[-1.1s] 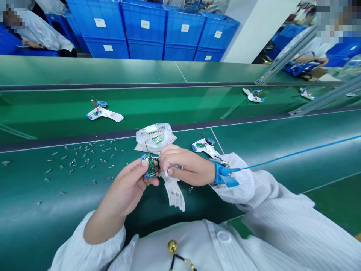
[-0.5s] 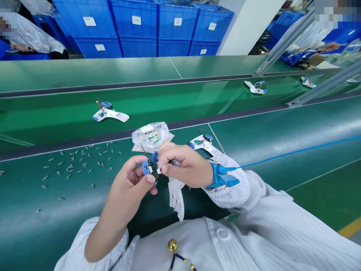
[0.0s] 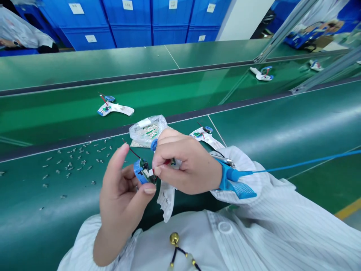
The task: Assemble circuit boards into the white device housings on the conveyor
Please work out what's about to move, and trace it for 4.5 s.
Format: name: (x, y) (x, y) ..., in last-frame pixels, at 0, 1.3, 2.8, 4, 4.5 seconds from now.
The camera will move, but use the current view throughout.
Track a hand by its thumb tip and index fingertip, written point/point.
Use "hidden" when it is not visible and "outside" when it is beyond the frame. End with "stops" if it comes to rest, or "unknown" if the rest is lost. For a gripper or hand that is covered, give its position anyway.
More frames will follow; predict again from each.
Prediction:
white thermometer housing with circuit board: (161, 181) (156, 179) (158, 175) (211, 71) (211, 71)
white thermometer housing with circuit board: (115, 108) (115, 108) (115, 108) (165, 94) (155, 151)
left hand: (153, 180)/(128, 147) (158, 181)/(149, 163) (153, 180)/(149, 158) unknown
right hand: (157, 163)/(163, 177) (163, 170)/(170, 185) (161, 175)/(157, 185) (170, 105)/(171, 103) (181, 181)/(162, 183)

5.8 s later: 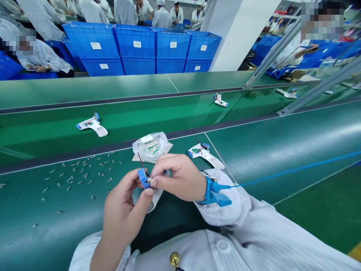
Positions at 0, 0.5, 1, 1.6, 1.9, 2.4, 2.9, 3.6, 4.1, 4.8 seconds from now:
white thermometer housing with circuit board: (151, 188) (154, 190) (148, 181) (152, 175) (157, 181) (160, 183) hidden (158, 179) (169, 156) (210, 100)
white thermometer housing with circuit board: (93, 125) (93, 125) (93, 125) (93, 125) (93, 125) (93, 125) (93, 125) (93, 125) (93, 125) (161, 113)
left hand: (152, 181)/(148, 174) (149, 198)/(154, 183) (143, 181)/(140, 171) (143, 177)/(137, 161) (144, 184)/(137, 164) (144, 192)/(139, 166) (150, 192)/(146, 163) (157, 193)/(153, 168) (161, 187)/(148, 158) (158, 185)/(161, 176)
right hand: (149, 177)/(154, 183) (149, 176)/(150, 183) (149, 171)/(156, 180) (153, 168)/(153, 179) (153, 174)/(162, 188) (157, 177)/(167, 191) (160, 180)/(176, 191) (165, 184)/(180, 186) (179, 135)/(181, 142) (164, 119)/(166, 117)

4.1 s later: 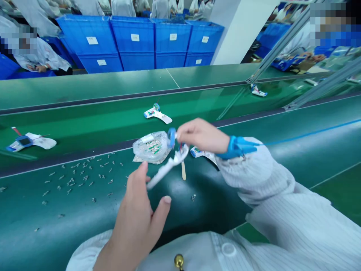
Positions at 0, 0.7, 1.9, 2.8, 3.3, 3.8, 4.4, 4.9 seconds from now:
white thermometer housing with circuit board: (171, 160) (243, 96) stops
white thermometer housing with circuit board: (157, 114) (161, 111) (160, 177) (155, 174) (150, 194) (148, 169) (153, 183) (158, 192)
left hand: (162, 191)/(148, 161) (159, 188)/(162, 178) (144, 176)/(148, 167) (148, 175)/(142, 166) (159, 193)/(158, 177) (144, 172)/(143, 165) (145, 174)/(148, 162) (148, 184)/(150, 166)
right hand: (180, 135)/(183, 143) (164, 116)/(166, 114) (173, 152)/(166, 141) (166, 147)/(161, 143) (151, 178)/(155, 184) (154, 163)/(151, 170) (154, 171)/(162, 183) (159, 176)/(170, 188)

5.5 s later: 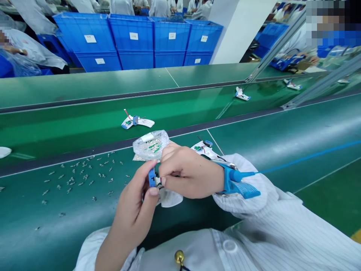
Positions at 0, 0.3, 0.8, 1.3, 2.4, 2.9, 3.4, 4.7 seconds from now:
white thermometer housing with circuit board: (162, 189) (164, 192) (172, 198) (189, 101) (244, 87) stops
white thermometer housing with circuit board: (137, 121) (137, 121) (137, 121) (137, 121) (146, 163) (149, 182) (153, 184) hidden
left hand: (154, 183)/(156, 161) (162, 189)/(158, 170) (168, 194)/(166, 177) (168, 193)/(168, 175) (146, 174)/(154, 165) (138, 171)/(128, 160) (154, 184)/(145, 169) (143, 174)/(143, 164)
right hand: (164, 176)/(178, 185) (164, 182)/(179, 188) (169, 190)/(180, 198) (181, 109)/(183, 107) (162, 162)/(159, 165) (162, 190)/(159, 169) (152, 177)/(161, 187) (155, 174)/(161, 186)

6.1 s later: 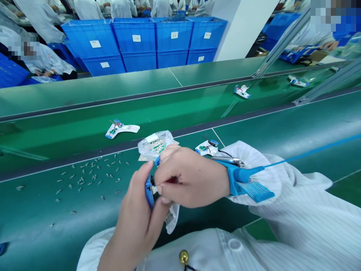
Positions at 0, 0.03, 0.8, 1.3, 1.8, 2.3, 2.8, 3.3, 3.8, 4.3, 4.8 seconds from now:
white thermometer housing with circuit board: (164, 196) (164, 196) (171, 202) (180, 100) (237, 86) stops
white thermometer housing with circuit board: (121, 129) (121, 129) (121, 129) (121, 129) (129, 122) (137, 191) (138, 232) (139, 187) (133, 184) (127, 182) hidden
left hand: (163, 194)/(153, 166) (164, 195)/(153, 166) (171, 192)/(166, 168) (166, 190)/(159, 164) (135, 173)/(136, 166) (148, 173)/(142, 183) (126, 190)/(139, 173) (144, 179)/(135, 166) (139, 184)/(127, 173) (153, 197)/(142, 187) (149, 191)/(137, 177)
right hand: (166, 183)/(184, 186) (167, 185)/(184, 188) (173, 187)/(190, 193) (173, 109)/(175, 108) (149, 127)/(150, 124) (166, 164)/(158, 164) (172, 192)/(150, 193) (136, 184)/(147, 184) (152, 153)/(148, 152) (141, 169)/(147, 179) (157, 168)/(149, 175)

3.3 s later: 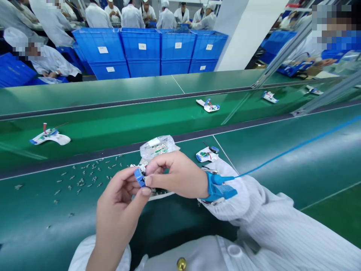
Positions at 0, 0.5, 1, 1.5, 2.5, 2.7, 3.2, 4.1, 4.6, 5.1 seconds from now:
white thermometer housing with circuit board: (153, 187) (147, 183) (143, 182) hidden hidden hidden (162, 179) (193, 104) stops
white thermometer housing with circuit board: (51, 137) (51, 137) (51, 137) (51, 137) (51, 137) (51, 137) (51, 137) (51, 137) (95, 117) (117, 153)
left hand: (148, 182)/(140, 169) (143, 187)/(132, 175) (155, 200)/(145, 189) (153, 194)/(142, 179) (152, 188)/(149, 171) (153, 189)/(152, 171) (165, 196)/(161, 176) (168, 203)/(171, 185) (140, 178)/(145, 174) (136, 179)/(146, 169)
right hand: (141, 186)/(151, 187) (156, 156)/(151, 155) (145, 171)/(150, 183) (161, 172)/(153, 178) (162, 178)/(171, 195) (165, 178)/(176, 194) (172, 191)/(189, 200) (143, 126)/(145, 122) (135, 131)/(136, 129) (157, 148)/(151, 148)

